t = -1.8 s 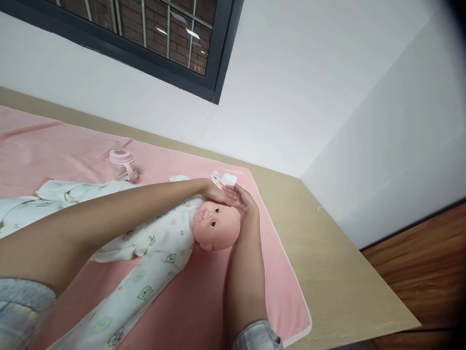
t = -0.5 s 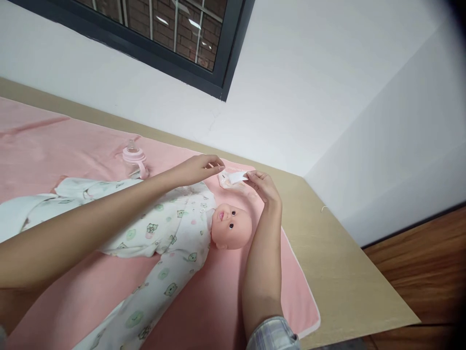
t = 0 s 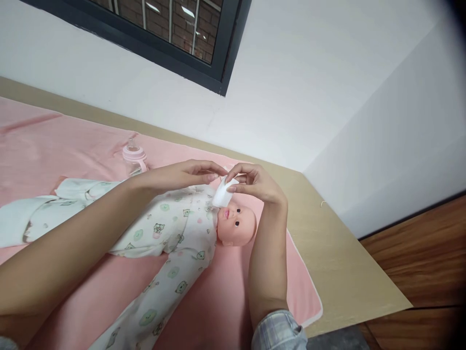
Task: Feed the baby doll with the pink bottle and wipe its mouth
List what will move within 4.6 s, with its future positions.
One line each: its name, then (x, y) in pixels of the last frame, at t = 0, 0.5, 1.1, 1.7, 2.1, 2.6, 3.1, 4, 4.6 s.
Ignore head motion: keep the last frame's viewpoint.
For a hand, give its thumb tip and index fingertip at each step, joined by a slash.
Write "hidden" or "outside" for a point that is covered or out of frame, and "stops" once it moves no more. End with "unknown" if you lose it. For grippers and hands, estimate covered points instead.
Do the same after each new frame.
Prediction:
white wipe: (224, 193) (211, 194) (211, 201) (219, 215) (217, 213) (217, 209) (220, 206) (224, 209) (225, 209)
left hand: (219, 180)/(229, 177) (211, 190)/(216, 191) (218, 199)/(216, 200) (219, 214)/(213, 218) (221, 212)/(223, 217) (221, 208)/(221, 213) (222, 205)/(224, 209) (222, 206)/(230, 211) (223, 206)/(230, 209)
right hand: (230, 191)/(228, 183) (223, 187)/(218, 184) (245, 171)/(239, 171) (237, 188)/(234, 186) stops

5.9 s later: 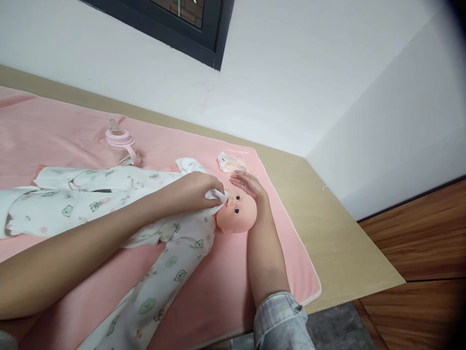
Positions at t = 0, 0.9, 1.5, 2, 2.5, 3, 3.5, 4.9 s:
white wipe: (217, 198) (221, 191) (226, 199) (223, 193) (203, 166) (221, 168) (242, 160) (237, 161)
left hand: (219, 199)/(220, 204) (222, 191)/(225, 194) (226, 197)/(229, 204) (226, 192)/(228, 197) (208, 170)/(212, 167) (190, 155)/(194, 156) (156, 129)/(158, 130) unknown
right hand: (239, 174)/(235, 172) (239, 174)/(235, 172) (239, 174)/(235, 172) (239, 174)/(235, 172) (249, 160)/(240, 163) (229, 165)/(225, 166) (246, 164)/(245, 156) (250, 179)/(259, 171)

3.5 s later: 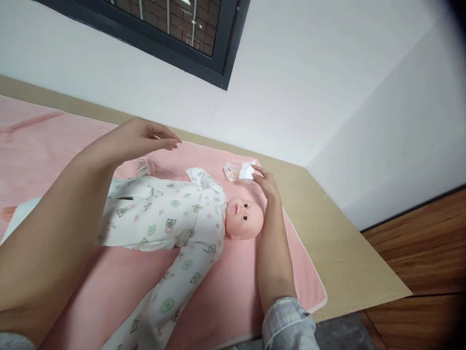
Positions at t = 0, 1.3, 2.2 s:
pink baby bottle: (141, 165) hidden (214, 162)
clear bottle cap: hidden (263, 186) (233, 147)
right hand: (252, 174)/(251, 166) (255, 187)/(263, 180) (221, 154)/(235, 125)

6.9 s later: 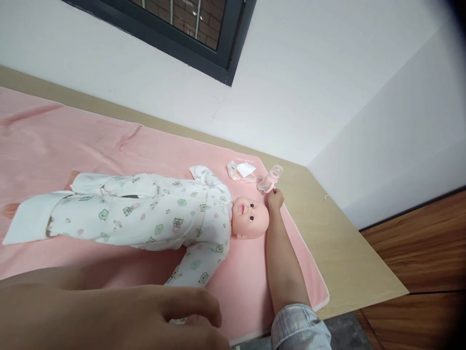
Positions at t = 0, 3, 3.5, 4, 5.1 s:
pink baby bottle: (269, 181) (269, 182) (268, 180) (279, 171) (212, 158)
clear bottle cap: (277, 171) (278, 171) (277, 172) (292, 164) (257, 151)
right hand: (271, 192)/(269, 191) (273, 174)/(286, 165) (268, 179)/(281, 166) (279, 168)/(300, 158) (246, 158)/(265, 135)

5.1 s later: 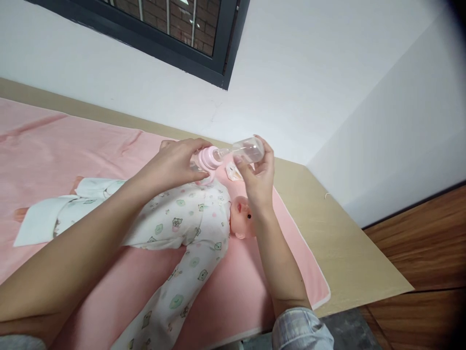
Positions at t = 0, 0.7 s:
clear bottle cap: (250, 151) (262, 188)
right hand: (239, 157)/(257, 135) (260, 190)/(268, 182)

